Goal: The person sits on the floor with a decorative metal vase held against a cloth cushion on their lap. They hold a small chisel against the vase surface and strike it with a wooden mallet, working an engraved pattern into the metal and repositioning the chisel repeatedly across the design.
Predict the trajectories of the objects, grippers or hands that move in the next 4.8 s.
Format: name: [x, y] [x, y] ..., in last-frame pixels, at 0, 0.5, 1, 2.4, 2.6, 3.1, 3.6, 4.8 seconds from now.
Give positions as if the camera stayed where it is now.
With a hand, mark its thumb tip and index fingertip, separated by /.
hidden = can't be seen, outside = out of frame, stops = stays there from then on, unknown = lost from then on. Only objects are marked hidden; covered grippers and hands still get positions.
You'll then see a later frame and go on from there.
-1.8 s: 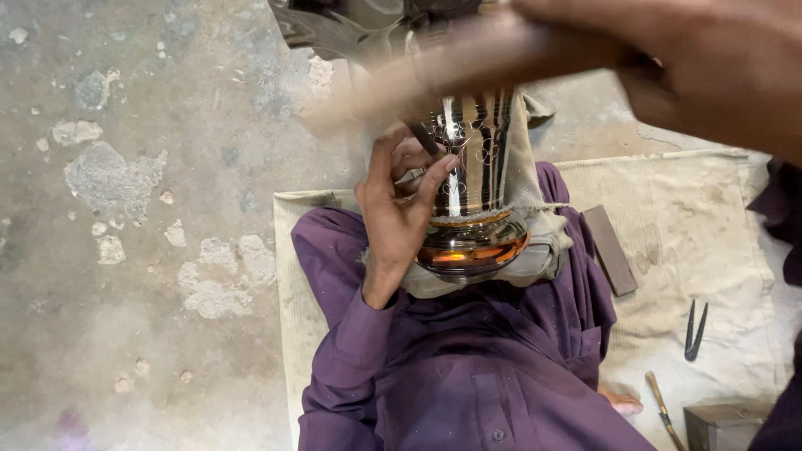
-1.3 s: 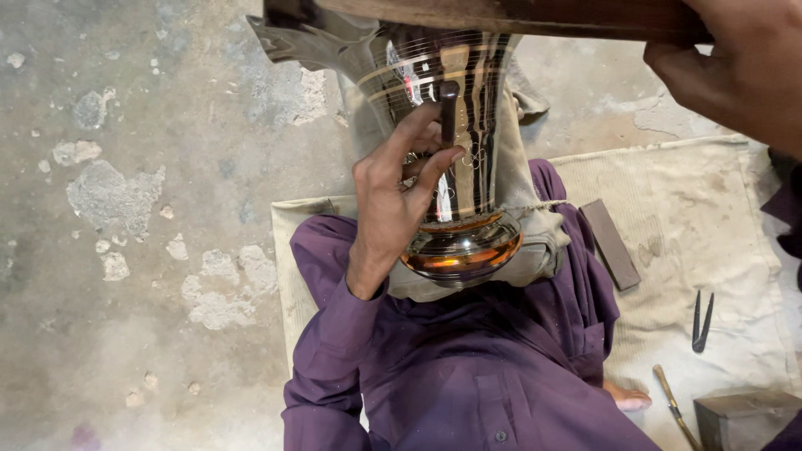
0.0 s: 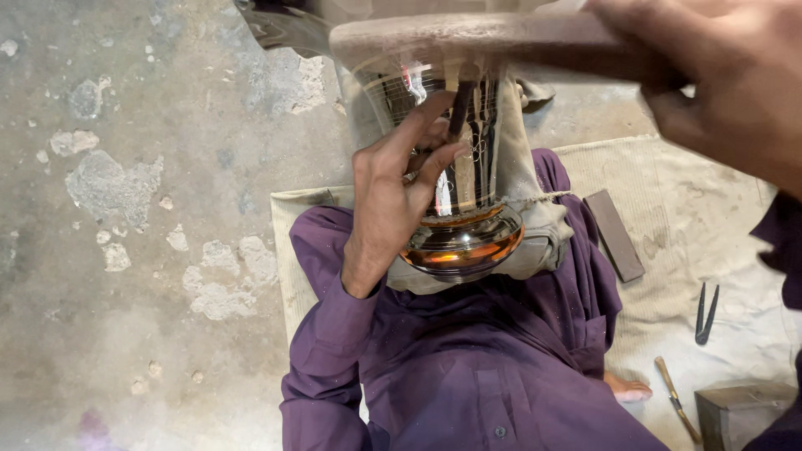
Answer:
wooden mallet stick: [526, 45] [548, 68] [689, 71] [622, 118] [694, 128] [592, 112] [566, 47] [400, 83]
small metal chisel: [460, 110] [488, 126] [509, 134] [503, 141] [500, 149] [488, 144] [449, 113] [400, 143]
left hand: [461, 149]/[449, 95] [470, 155]/[477, 102] [480, 166]/[507, 116] [472, 165]/[507, 117] [468, 166]/[496, 129] [465, 163]/[496, 117] [452, 148]/[436, 99] [435, 155]/[393, 134]
right hand: [643, 68]/[627, 23] [658, 95]/[663, 33] [659, 139]/[693, 109] [673, 172]/[695, 125] [710, 167]/[734, 130] [703, 133]/[709, 71] [703, 63]/outside [515, 32]/outside

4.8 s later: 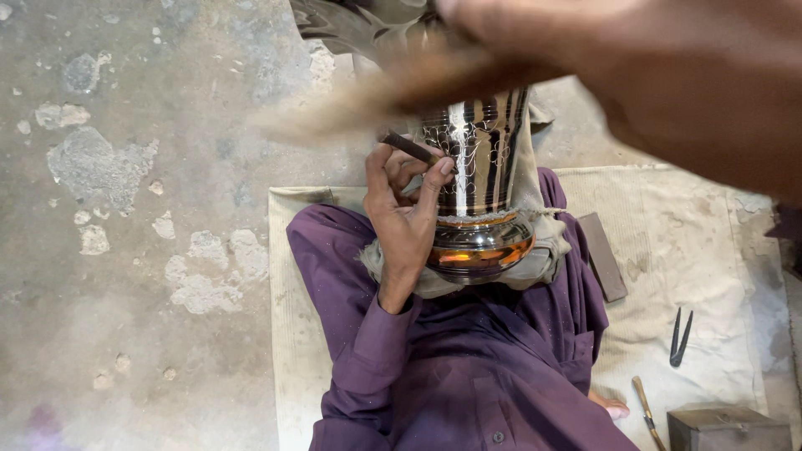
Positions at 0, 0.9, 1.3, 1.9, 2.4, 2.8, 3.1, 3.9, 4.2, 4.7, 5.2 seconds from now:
wooden mallet stick: [432, 85] [543, 77] [683, 75] [576, 155] [641, 118] [708, 90] [617, 60] [505, 89] [451, 60] [479, 69] [523, 35]
small metal chisel: [411, 148] [468, 133] [479, 143] [496, 167] [465, 134] [481, 135] [470, 127] [451, 145] [434, 146] [436, 148] [438, 134]
left hand: [443, 163]/[404, 138] [465, 166]/[463, 115] [462, 174]/[476, 127] [466, 179]/[493, 151] [462, 172]/[465, 115] [467, 172]/[478, 116] [468, 168]/[465, 117] [462, 171]/[443, 124] [456, 169]/[423, 129] [456, 165]/[427, 127] [453, 164]/[429, 118]
right hand: [546, 49]/[464, 8] [665, 99]/[648, 41] [645, 133]/[672, 84] [652, 166]/[666, 145] [627, 194]/[668, 145] [675, 144]/[730, 68] [697, 125]/[671, 56] [651, 80]/[605, 11] [606, 85]/[548, 13] [613, 85]/[554, 21] [633, 86]/[593, 29]

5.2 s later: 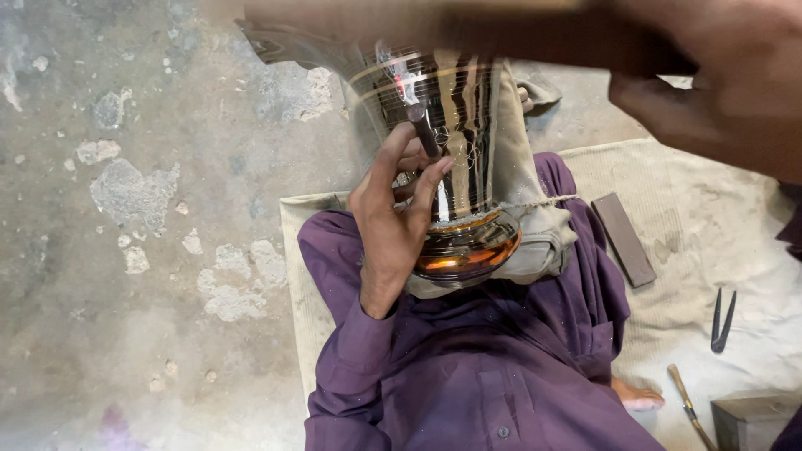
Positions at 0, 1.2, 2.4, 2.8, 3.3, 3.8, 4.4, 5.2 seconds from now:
wooden mallet stick: [489, 25] [623, 54] [718, 240] [613, 114] [639, 73] [595, 54] [432, 132] [393, 56]
small metal chisel: [425, 133] [440, 136] [523, 200] [463, 142] [477, 147] [450, 146] [406, 181] [410, 160]
left hand: [445, 162]/[413, 118] [444, 173]/[430, 125] [453, 184]/[514, 178] [457, 178]/[459, 125] [465, 180]/[469, 131] [452, 180]/[436, 134] [429, 191]/[388, 168] [432, 181]/[396, 149]
right hand: [617, 62]/[559, 10] [640, 106]/[632, 21] [617, 200]/[643, 180] [640, 186]/[675, 125] [692, 141]/[677, 68] [643, 112]/[579, 62] [566, 110]/[492, 73] [600, 79]/[529, 9]

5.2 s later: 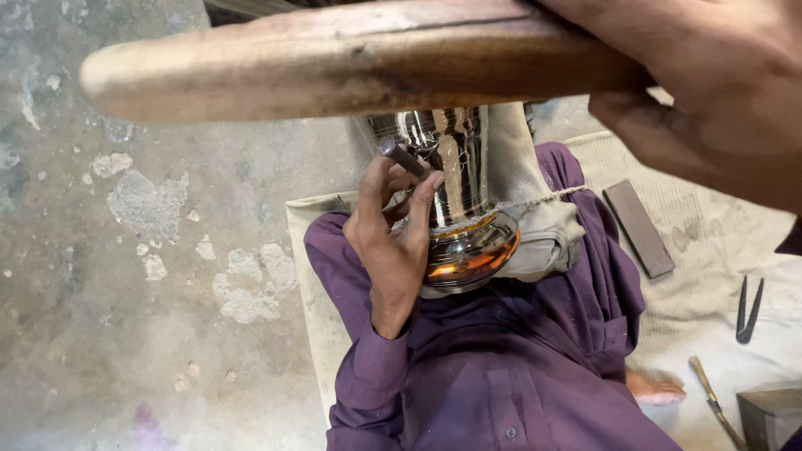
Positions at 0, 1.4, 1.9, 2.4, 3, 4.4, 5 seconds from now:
wooden mallet stick: [376, 60] [531, 106] [581, 136] [590, 137] [495, 67] [378, 124] [425, 116]
small metal chisel: [407, 160] [464, 156] [511, 167] [449, 161] [421, 162] [413, 181] [423, 173]
left hand: [431, 180]/[392, 150] [458, 184]/[458, 137] [464, 196]/[507, 159] [447, 190]/[454, 146] [436, 187]/[410, 144] [431, 191]/[392, 166] [441, 184]/[411, 153]
right hand: [596, 69]/[513, 1] [628, 130]/[620, 63] [618, 164]/[650, 127] [611, 185]/[628, 150] [635, 118]/[610, 52] [593, 125]/[534, 38] [587, 111]/[531, 41]

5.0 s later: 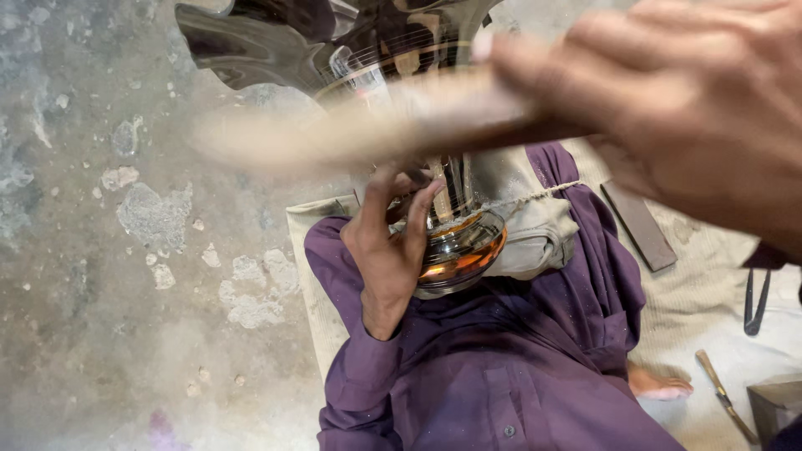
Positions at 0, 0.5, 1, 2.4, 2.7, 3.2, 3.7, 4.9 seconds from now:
wooden mallet stick: [407, 120] [509, 101] [569, 138] outside outside [660, 154] [689, 21] [399, 28]
small metal chisel: [415, 175] [451, 154] [502, 162] [362, 192] [365, 184] [343, 134] [378, 98] [388, 92]
shiny fluted metal vase: [407, 88] [407, 88] [407, 88] [418, 99] stops
left hand: [433, 185]/[401, 156] [450, 180]/[444, 133] [450, 189]/[499, 144] [397, 193]/[357, 172] [394, 186]/[359, 165] [377, 156]/[324, 120] [408, 118]/[351, 75] [423, 107]/[377, 75]
right hand: [568, 108]/[504, 42] [624, 121]/[597, 44] [608, 178]/[630, 143] outside outside [553, 184]/[575, 166] [618, 160]/[640, 112] outside

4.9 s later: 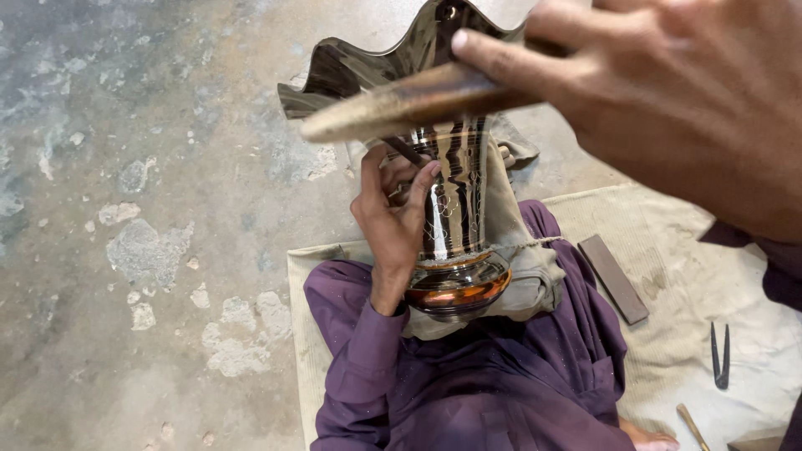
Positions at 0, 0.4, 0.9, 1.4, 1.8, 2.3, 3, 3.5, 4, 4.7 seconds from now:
wooden mallet stick: [432, 98] [463, 69] [601, 54] [607, 78] [632, 83] [652, 92] [694, 134] [616, 124] [527, 58] [431, 68]
small metal chisel: [403, 150] [413, 138] [428, 125] [443, 126] [459, 128] [474, 133] [503, 161] [431, 122] [436, 129] [416, 141]
left hand: [432, 165]/[395, 136] [435, 163]/[403, 126] [440, 164]/[423, 118] [446, 166]/[440, 115] [454, 166]/[456, 110] [459, 172]/[472, 121] [466, 192]/[499, 154] [445, 160]/[423, 113] [447, 159]/[426, 115] [440, 161]/[407, 131]
right hand: [542, 77]/[479, 39] [592, 73]/[533, 18] [641, 114]/[643, 34] [654, 142]/[649, 63] [656, 142]/[659, 72] [632, 161]/[642, 103] [618, 196]/[635, 158] [663, 162]/[665, 99] [663, 60]/[588, 6] [572, 47]/[511, 16]

